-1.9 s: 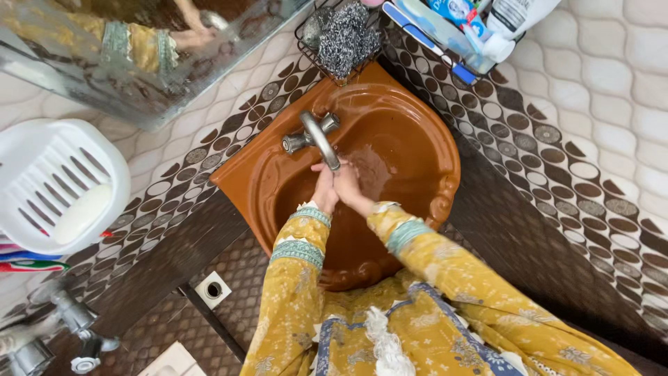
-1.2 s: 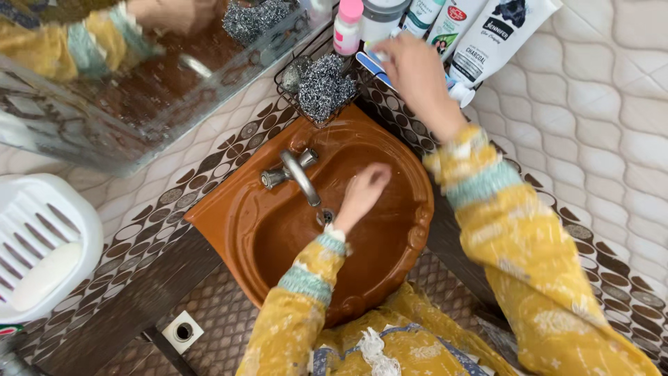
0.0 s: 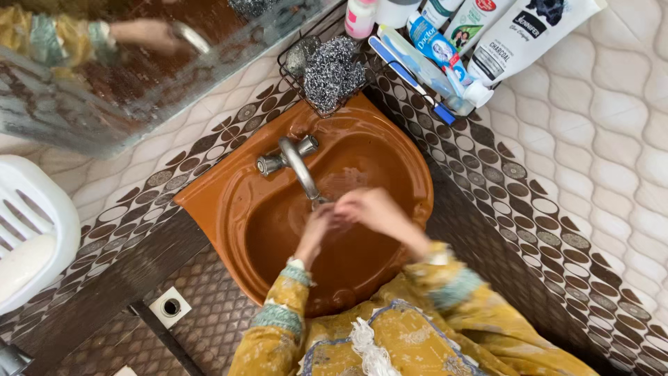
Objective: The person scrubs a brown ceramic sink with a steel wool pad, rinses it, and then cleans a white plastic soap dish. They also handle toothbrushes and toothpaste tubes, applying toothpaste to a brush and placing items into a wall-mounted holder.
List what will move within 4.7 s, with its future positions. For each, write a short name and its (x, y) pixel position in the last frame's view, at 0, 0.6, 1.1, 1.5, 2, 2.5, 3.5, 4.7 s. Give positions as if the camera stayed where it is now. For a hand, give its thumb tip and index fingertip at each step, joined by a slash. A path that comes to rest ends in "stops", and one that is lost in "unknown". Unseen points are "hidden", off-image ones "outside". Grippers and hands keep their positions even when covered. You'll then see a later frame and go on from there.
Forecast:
blue and white toothbrush: (411, 80) (411, 80) (411, 80) (413, 103) (405, 99) (413, 98) (444, 103) (275, 230)
large steel wool pad: (334, 73) (334, 73) (334, 73) (334, 73) (334, 73) (334, 73) (334, 73) (365, 130)
left hand: (333, 210)/(338, 205) (307, 224)/(302, 223) (350, 221)/(346, 214) (345, 222)/(342, 214) (351, 221)/(349, 214) (351, 219)/(349, 211) (406, 91)/(415, 78) (237, 229)/(264, 231)
right hand: (341, 204)/(339, 206) (318, 227)/(319, 224) (428, 97)/(429, 98) (425, 93)/(438, 98) (427, 95)/(432, 97) (432, 97)/(438, 96) (431, 101)/(442, 99) (352, 139)/(356, 118)

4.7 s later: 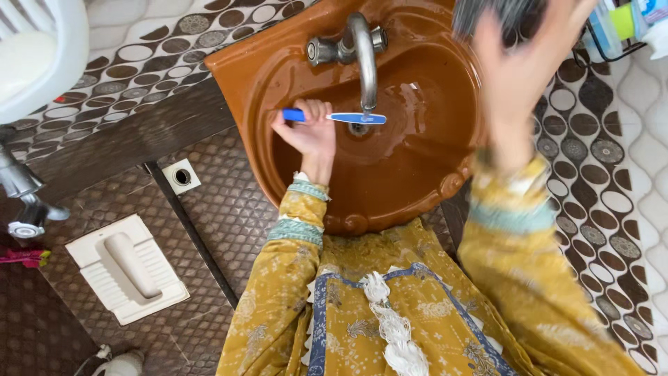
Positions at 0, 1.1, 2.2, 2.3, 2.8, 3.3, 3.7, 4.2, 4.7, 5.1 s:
blue and white toothbrush: (334, 117) (338, 121) (337, 118) (346, 118) (380, 128) (379, 131) (389, 129) (500, 30) outside outside
large steel wool pad: (499, 16) (399, 112) (408, 117) (420, 110) (492, 46) outside outside outside outside outside
left hand: (275, 109)/(304, 122) (283, 108)/(309, 124) (284, 96)/(307, 108) (294, 93)/(316, 107) (375, 107)/(382, 113) (384, 108)/(387, 119) (397, 98)/(402, 113) (593, 47)/outside outside outside
right hand: (471, 27)/outside (394, 122)/(397, 106) (423, 102)/(414, 94) (432, 98)/(426, 88) (483, 63)/(500, 34) outside outside (562, 87)/(581, 49) (646, 3)/outside outside

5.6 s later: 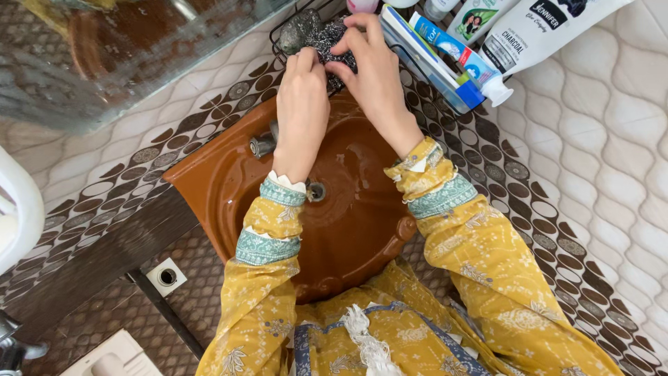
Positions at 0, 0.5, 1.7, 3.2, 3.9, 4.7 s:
large steel wool pad: (332, 50) (332, 70) stops
chrome tap knob: (290, 138) (290, 138) (290, 138) (311, 134) (299, 147) (299, 147)
left hand: (319, 76)/(319, 72) (313, 205)/(312, 198) (327, 181)/(332, 183) (314, 175)/(318, 178) (322, 203)/(323, 196) (342, 200)/(334, 199)
right hand: (330, 67)/(338, 47) (314, 172)/(306, 177) (314, 198)/(301, 184) (311, 119)/(318, 120) (324, 221)/(327, 219) (356, 221)/(354, 215)

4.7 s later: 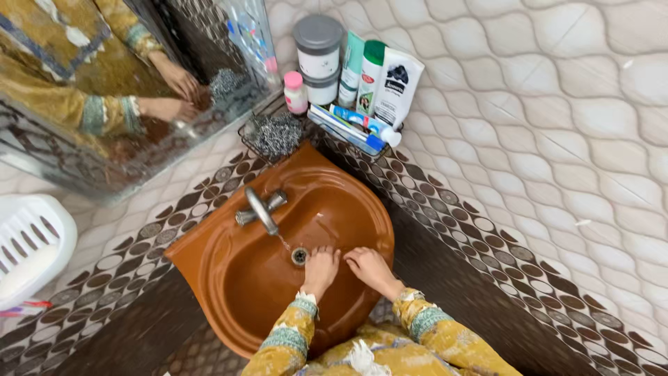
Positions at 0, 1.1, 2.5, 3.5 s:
left hand: (338, 253)/(331, 254) (335, 283)/(332, 282) (334, 280)/(332, 280) (346, 255)/(335, 228)
right hand: (350, 265)/(348, 261) (341, 279)/(338, 276) (341, 276)/(339, 273) (348, 256)/(357, 227)

